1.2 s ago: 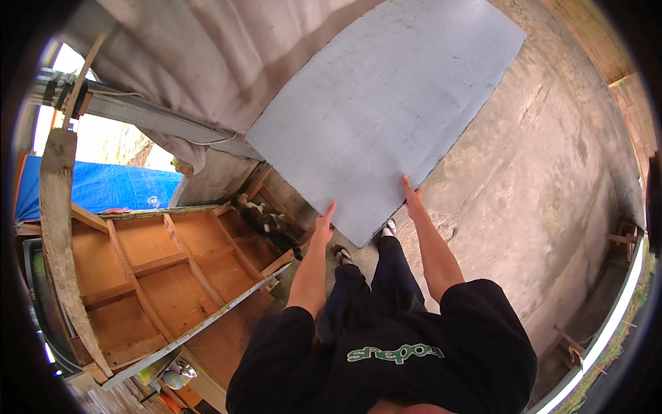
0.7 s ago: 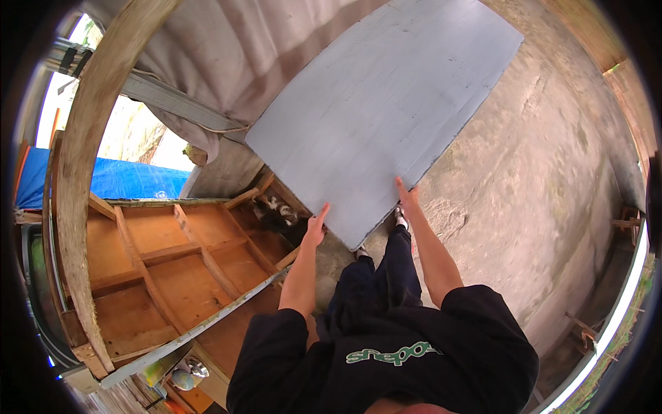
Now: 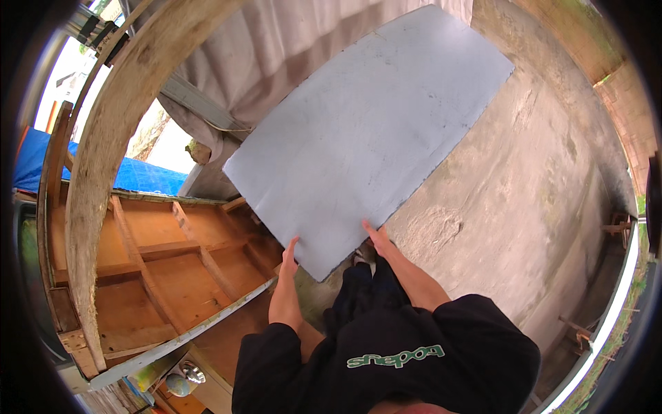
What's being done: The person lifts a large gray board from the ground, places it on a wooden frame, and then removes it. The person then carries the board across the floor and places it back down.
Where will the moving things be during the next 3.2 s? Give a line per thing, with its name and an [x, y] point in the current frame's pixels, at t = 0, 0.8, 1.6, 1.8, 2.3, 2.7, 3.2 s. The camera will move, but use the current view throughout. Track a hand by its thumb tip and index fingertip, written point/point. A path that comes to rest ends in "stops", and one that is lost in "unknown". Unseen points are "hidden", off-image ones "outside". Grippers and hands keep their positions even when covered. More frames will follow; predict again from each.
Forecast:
large gray board (tabletop): [364, 132] [351, 138] [344, 156] [347, 150] [350, 125] stops
left hand: [295, 239]/[299, 240] [300, 239]/[299, 246] [288, 255]/[289, 258] [284, 251]/[281, 254] [337, 218]/[322, 213] [423, 155]/[417, 147] [463, 100]/[457, 95]
right hand: [362, 222]/[374, 218] [391, 188]/[417, 190] [380, 208]/[411, 205] [377, 207]/[407, 203] [413, 191]/[429, 181] [479, 162]/[481, 158] [507, 117]/[506, 115]

